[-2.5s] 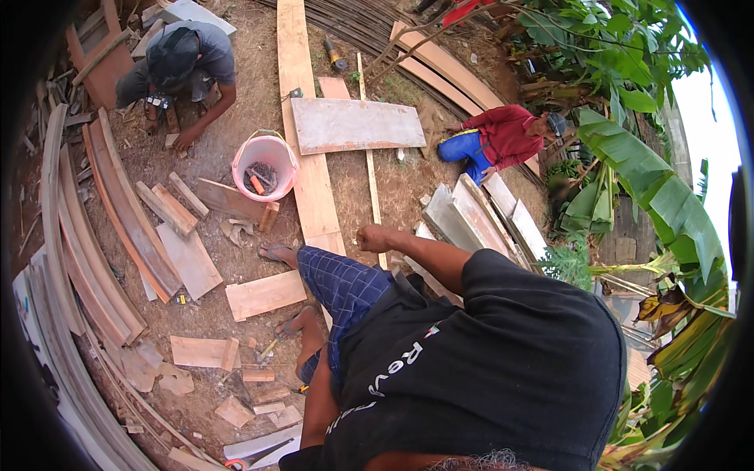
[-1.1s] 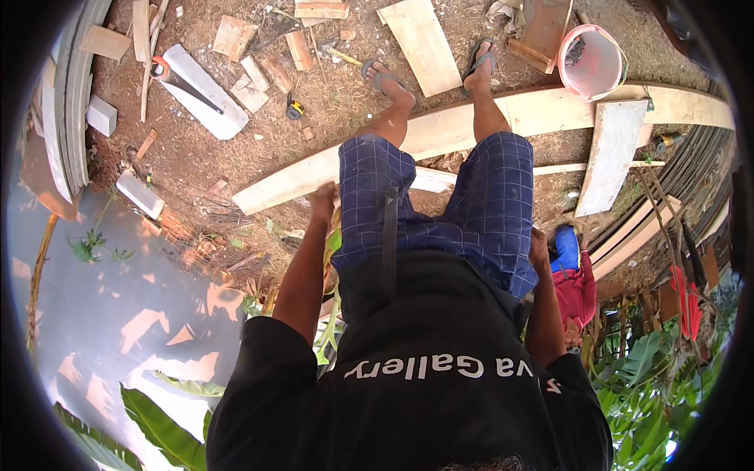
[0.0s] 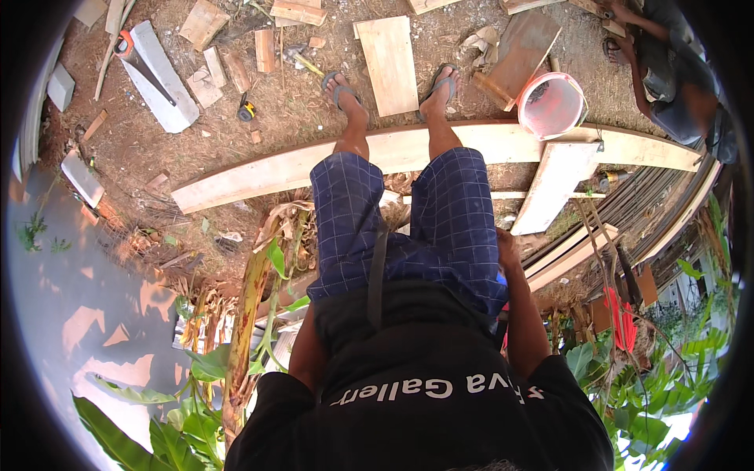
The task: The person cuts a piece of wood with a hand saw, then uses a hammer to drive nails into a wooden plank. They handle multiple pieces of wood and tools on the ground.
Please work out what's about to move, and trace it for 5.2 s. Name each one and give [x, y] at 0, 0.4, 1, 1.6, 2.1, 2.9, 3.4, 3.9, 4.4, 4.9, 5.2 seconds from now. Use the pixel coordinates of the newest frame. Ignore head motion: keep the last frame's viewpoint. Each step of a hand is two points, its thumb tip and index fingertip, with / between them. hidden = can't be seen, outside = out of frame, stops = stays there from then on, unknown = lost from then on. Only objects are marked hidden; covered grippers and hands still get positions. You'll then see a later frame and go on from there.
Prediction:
wide pale wooden plank: [388, 65] [388, 65] [388, 65] [388, 65] [388, 65] [388, 65] [388, 65] [398, 40] [415, 54] [432, 58] [432, 54]
short pale wooden batten: hidden hidden hidden [322, 98] hidden hidden hidden hidden hidden [389, 18] [364, 33]
claw hammer with yellow and black handle: [311, 66] [311, 66] [311, 66] [311, 66] [326, 61] [438, 42] [448, 31] [450, 45] stops
left hand: [342, 79]/[336, 80] [293, 236]/[299, 246] [324, 76]/[325, 60] [293, 137]/[291, 108] [304, 142]/[299, 115] [307, 133]/[305, 104] [337, 67]/[339, 38] [357, 31]/[343, 6] [368, 26]/[370, 0] [374, 40]/[366, 15] [336, 42]/[342, 31]
right hand: [487, 231]/[484, 230] [503, 228]/[501, 229] [419, 27]/[418, 24] [326, 57]/[334, 51] [340, 66]/[345, 60] [431, 47]/[436, 44] [437, 31]/[449, 26] [412, 35]/[427, 30] [429, 48]/[430, 48] [449, 58]/[448, 55] [450, 55]/[446, 52]

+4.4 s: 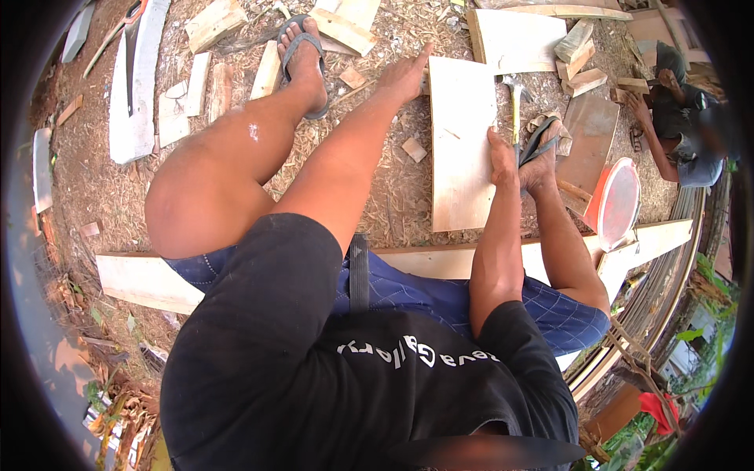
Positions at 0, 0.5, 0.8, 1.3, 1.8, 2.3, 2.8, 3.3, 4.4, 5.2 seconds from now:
wide pale wooden plank: [462, 144] [477, 154] [477, 149] [473, 154] [477, 151] [461, 161] [439, 150] [424, 155] stops
short pale wooden batten: hidden [441, 82] [408, 94] [402, 78] [385, 139] [413, 105] [399, 93] [379, 94] stops
left hand: [415, 85]/[426, 49] [419, 106]/[416, 70] [367, 98]/[382, 80] [380, 95]/[374, 82] [362, 127]/[359, 124] [394, 100]/[386, 92] [398, 110]/[392, 81] [385, 101]/[384, 75] [380, 109]/[383, 79] [382, 109]/[384, 78]
right hand: [490, 129]/[483, 135] [507, 149]/[498, 150] [505, 146]/[495, 147] [500, 147]/[489, 146] [506, 149]/[495, 147] [490, 149]/[484, 151] [470, 138]/[461, 147] [454, 144]/[450, 162] stops

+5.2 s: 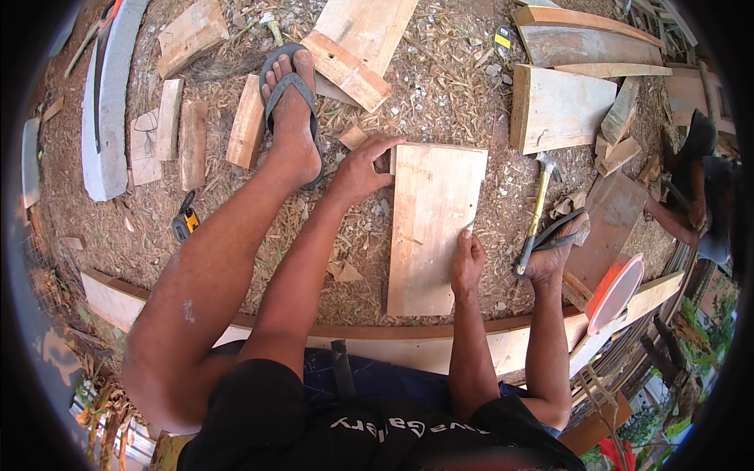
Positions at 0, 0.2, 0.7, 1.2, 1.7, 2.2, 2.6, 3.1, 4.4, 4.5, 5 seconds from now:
left hand: [394, 178]/[403, 139] [393, 179]/[402, 140] [392, 180]/[401, 139] [395, 181]/[402, 139] [392, 181]/[402, 138] [392, 180]/[402, 138] [388, 175]/[401, 137] [423, 153]/[420, 134] [420, 167]/[425, 147] [418, 167]/[423, 147] [451, 170]/[449, 142]
right hand: [467, 232]/[459, 251] [468, 231]/[459, 250] [467, 229]/[460, 249] [467, 229]/[460, 250] [465, 229]/[457, 250] [464, 231]/[456, 250] [460, 226]/[452, 244] [460, 220]/[450, 234] [470, 185]/[480, 176] [469, 185]/[480, 176] [476, 181]/[486, 169]

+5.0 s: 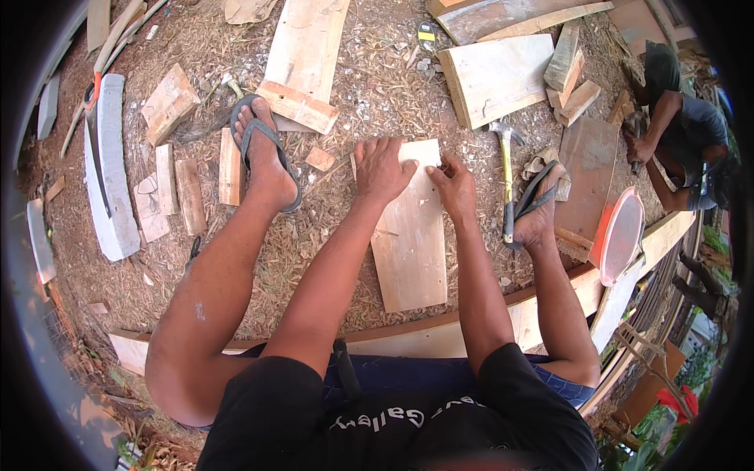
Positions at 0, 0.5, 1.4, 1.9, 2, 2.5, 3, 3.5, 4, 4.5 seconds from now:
claw hammer with yellow and black handle: [508, 180] [508, 180] [508, 180] [505, 170] [506, 174] [508, 189] [468, 202] [465, 199] [472, 223] [476, 222]
small metal nail: hidden [433, 151] [416, 154] [415, 151] [418, 151] [419, 153] [425, 153] [421, 156] stops
left hand: [410, 165]/[402, 141] [415, 162]/[411, 141] [423, 159]/[418, 144] [423, 153]/[415, 147] [424, 152]/[414, 145] [421, 153]/[418, 148] [426, 152]/[421, 148] [424, 155]/[417, 144] [350, 151]/[353, 137] [355, 152]/[358, 139]
right hand: [437, 168]/[445, 156] [435, 150]/[433, 142] [425, 158]/[421, 150] [488, 169]/[499, 156] [505, 188]/[517, 176] [493, 218]/[499, 215] [465, 232]/[476, 216] [462, 231]/[468, 232] [453, 212]/[469, 191] [432, 181]/[431, 169]

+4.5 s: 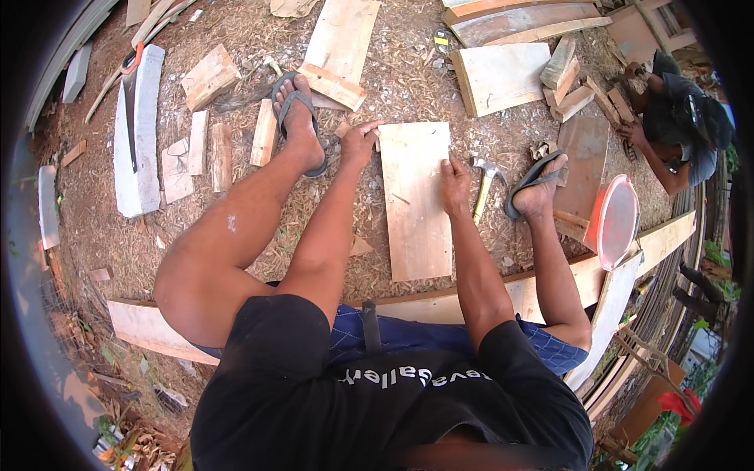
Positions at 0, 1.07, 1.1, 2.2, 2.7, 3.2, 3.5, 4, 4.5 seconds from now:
claw hammer with yellow and black handle: [482, 200] [482, 200] [482, 200] [482, 200] [482, 200] [482, 207] [495, 198] [487, 165] [491, 171]
left hand: [379, 132]/[382, 122] [380, 136]/[382, 128] [380, 135]/[383, 127] [385, 137]/[383, 127] [419, 114]/[416, 113] [419, 122]/[413, 129] stops
right hand: [445, 162]/[444, 153] [445, 164]/[443, 156] [445, 164]/[443, 155] [444, 164]/[443, 156] [444, 164]/[445, 156] [479, 211]/[491, 211] [489, 204]/[490, 196] [480, 181]/[489, 171] [479, 182]/[487, 171]

